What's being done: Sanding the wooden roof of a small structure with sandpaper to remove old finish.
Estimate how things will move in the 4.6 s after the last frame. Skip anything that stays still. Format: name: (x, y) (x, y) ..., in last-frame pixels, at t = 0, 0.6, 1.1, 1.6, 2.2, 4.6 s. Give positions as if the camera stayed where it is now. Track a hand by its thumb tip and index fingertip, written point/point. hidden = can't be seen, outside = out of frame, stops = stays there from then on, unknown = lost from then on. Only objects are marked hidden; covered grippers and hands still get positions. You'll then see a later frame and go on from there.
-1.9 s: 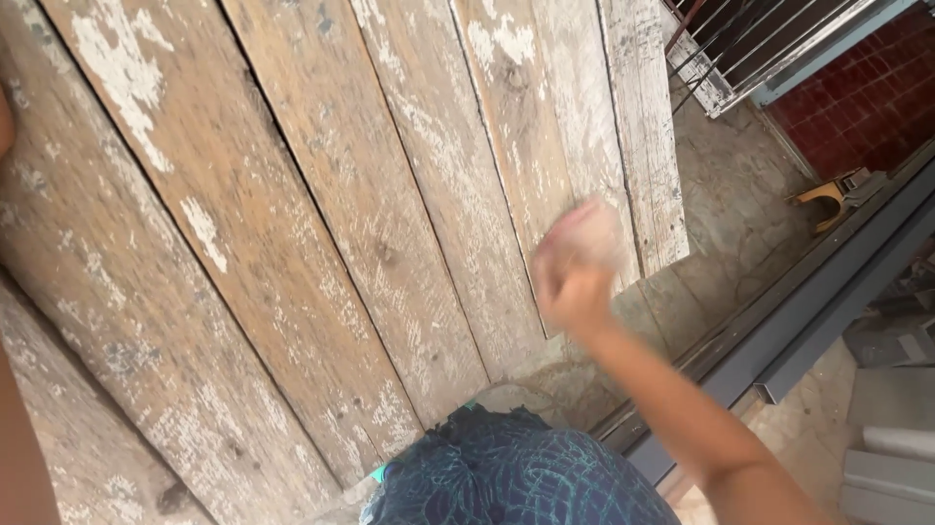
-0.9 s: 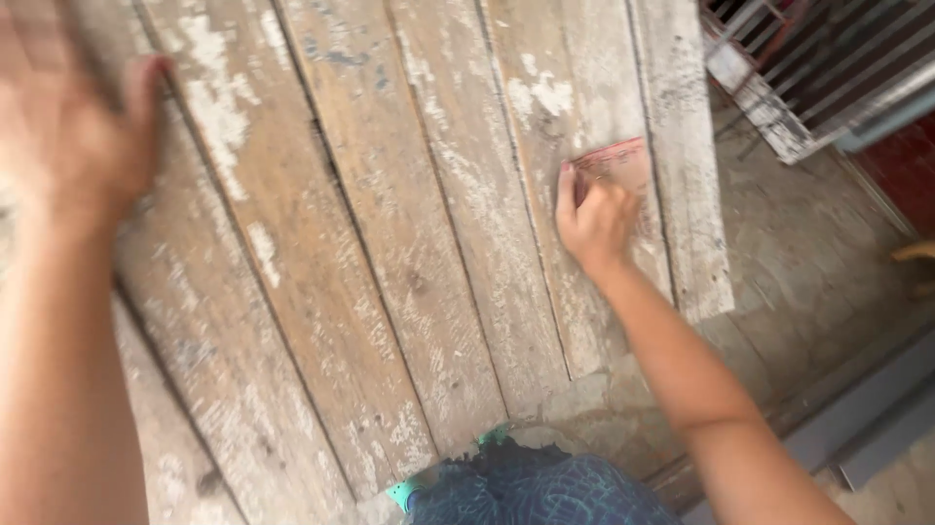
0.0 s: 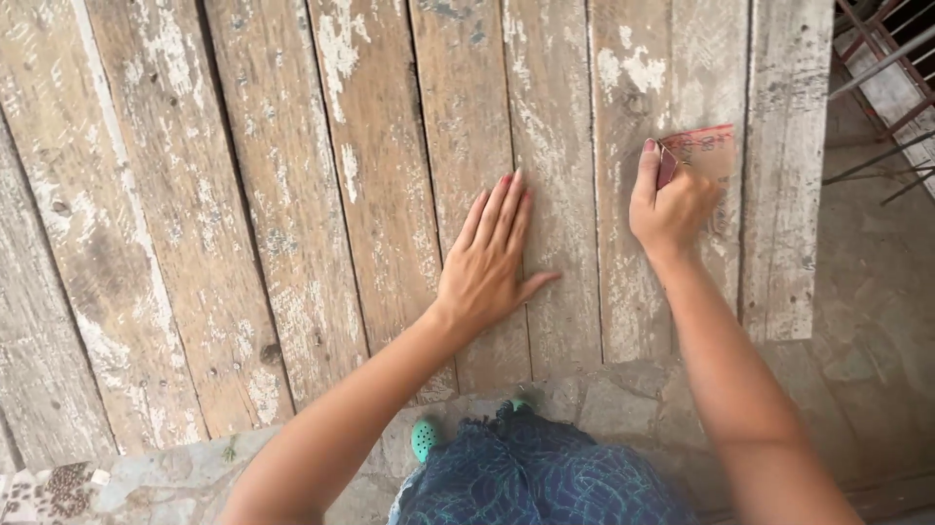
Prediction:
reddish sandpaper sheet: (698, 168) (744, 281) (749, 351) (661, 254) outside hidden
left hand: (563, 280)/(528, 192) (654, 260)/(621, 168) (690, 151)/(650, 46) (605, 279)/(578, 201) (501, 320)/(422, 275) (453, 361)/(379, 327)
right hand: (652, 144)/(651, 180) (735, 258)/(718, 300) (747, 325)/(731, 369) (604, 279)/(618, 293) (571, 2)/(591, 43) (634, 6)/(638, 21)

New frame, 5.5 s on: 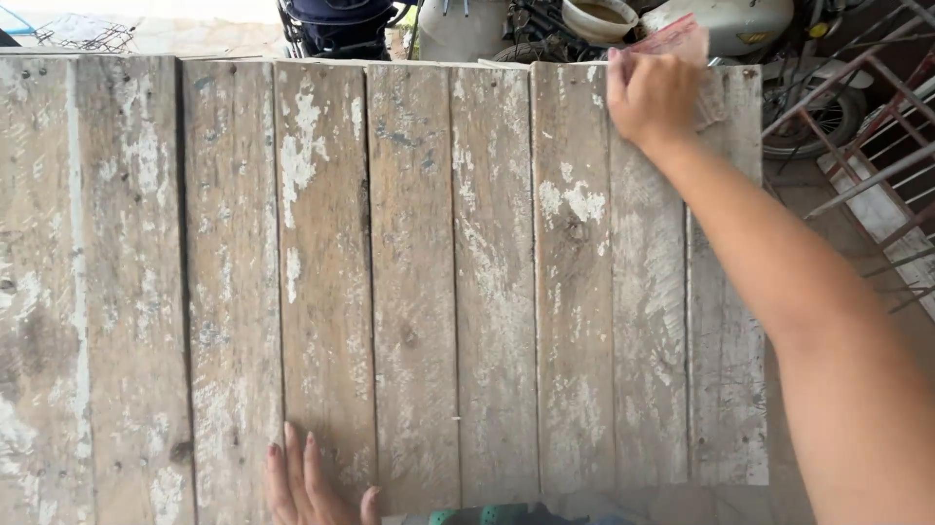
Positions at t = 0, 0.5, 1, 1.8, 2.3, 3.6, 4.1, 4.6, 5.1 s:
reddish sandpaper sheet: (676, 61) (678, 74) (697, 61) (644, 286) (650, 239) (638, 233) (651, 235) (665, 242) (654, 305)
right hand: (611, 48)/(624, 104) (614, 63)/(629, 118) (629, 58)/(655, 109) (613, 353)/(643, 348) (611, 286)/(652, 297) (594, 289)/(642, 288) (602, 285)/(643, 293) (614, 291)/(640, 288) (610, 352)/(637, 362)

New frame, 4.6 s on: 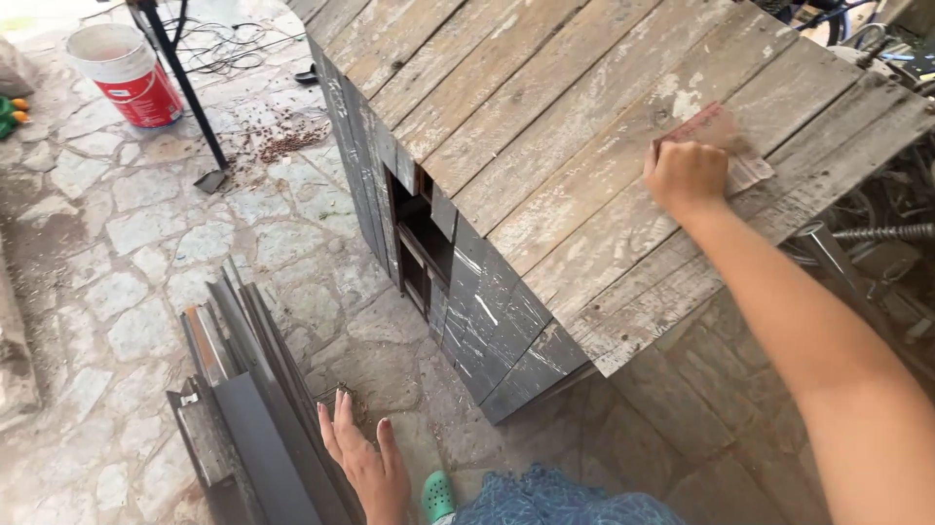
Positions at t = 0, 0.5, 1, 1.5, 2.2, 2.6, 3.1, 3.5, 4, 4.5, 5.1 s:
reddish sandpaper sheet: (713, 146) (662, 170) (599, 217) (577, 234) (608, 224) (584, 233) (635, 202) (598, 210) (652, 163) (498, 270) (553, 329)
left hand: (383, 421)/(347, 396) (376, 416)/(343, 392) (382, 417)/(352, 391) (373, 433)/(344, 406) (354, 431)/(328, 403) (339, 430)/(317, 400) (321, 426)/(297, 398) (324, 416)/(303, 391) (332, 405)/(308, 382) (368, 388)/(342, 362) (485, 342)/(494, 322)
right hand: (648, 146)/(669, 176) (607, 175)/(617, 206) (553, 226)/(568, 254) (530, 255)/(550, 276) (559, 226)/(573, 251) (533, 245)/(548, 268) (584, 197)/(603, 239) (555, 229)/(578, 248) (604, 183)/(627, 213) (458, 288)/(483, 310) (561, 275)/(545, 295)

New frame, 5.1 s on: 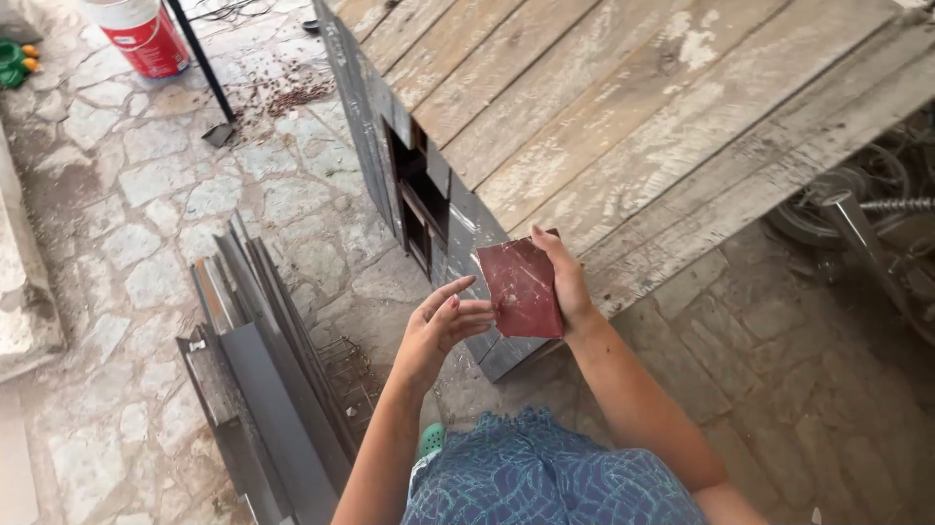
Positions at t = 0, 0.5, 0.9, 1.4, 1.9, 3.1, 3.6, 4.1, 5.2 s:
reddish sandpaper sheet: (520, 286) (525, 341) (443, 223) (562, 200) (604, 162) (799, 11) (805, 19) (755, 60) (659, 137)
left hand: (455, 297)/(470, 278) (497, 330)/(499, 326) (475, 259)/(464, 218) (576, 237)/(591, 203) (607, 208)/(641, 170) (815, 64)/(851, 27) (805, 74)/(855, 45) (748, 113)/(798, 93) (678, 171)/(721, 141)
right hand: (531, 230)/(515, 250) (532, 285)/(554, 325) (620, 283)/(609, 272) (637, 247)/(628, 242) (622, 239)/(639, 226) unknown

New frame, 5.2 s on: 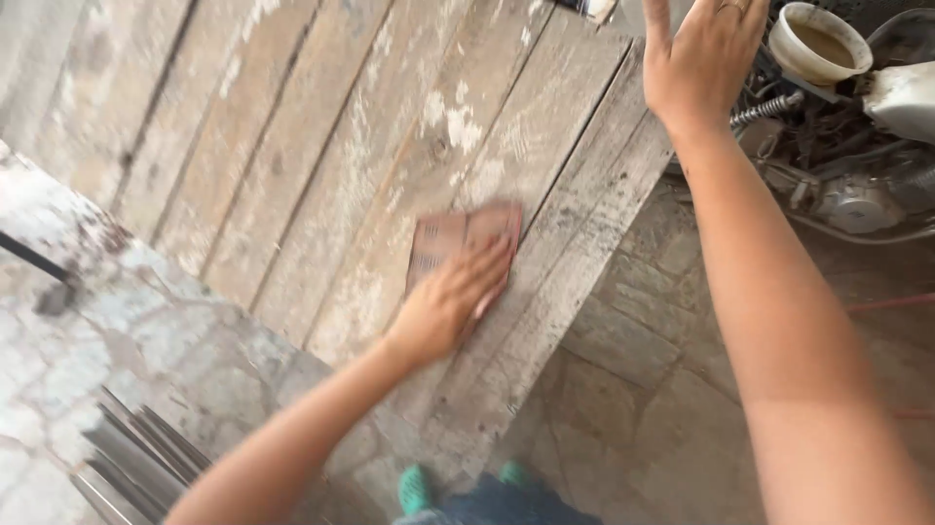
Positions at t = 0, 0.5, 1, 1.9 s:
reddish sandpaper sheet: (462, 251) (443, 256) (428, 213) (466, 178)
left hand: (497, 276)/(524, 237) (463, 293)/(483, 245) (463, 252)/(472, 212) (506, 228)/(520, 185)

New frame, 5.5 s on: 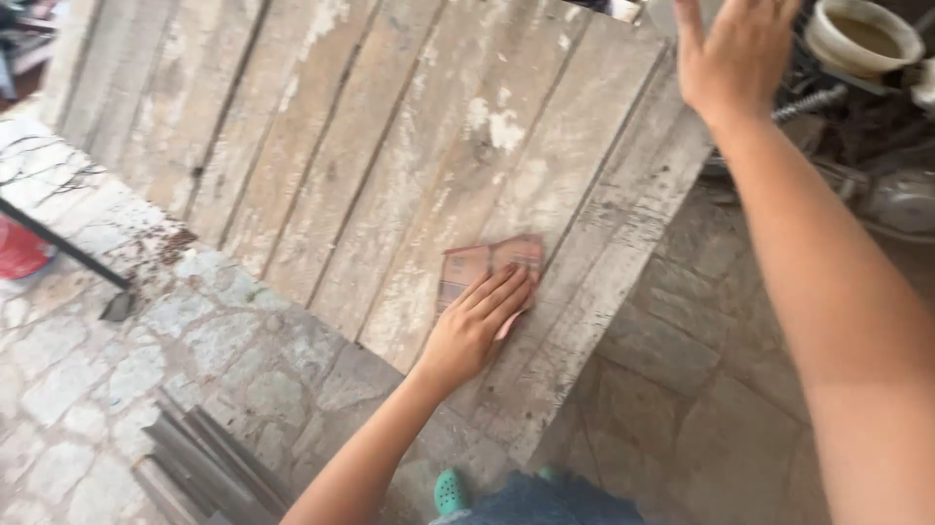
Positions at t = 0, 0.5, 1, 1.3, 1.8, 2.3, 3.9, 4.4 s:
reddish sandpaper sheet: (489, 279) (495, 220) (511, 203) (484, 284) (500, 223) (514, 186) (493, 247) (494, 242)
left hand: (511, 302)/(530, 267) (529, 267)/(533, 220) (546, 245)/(555, 201) (523, 323)/(529, 287) (533, 262)/(546, 222) (560, 214)/(564, 180) (532, 283)/(536, 252) (534, 277)/(537, 248)

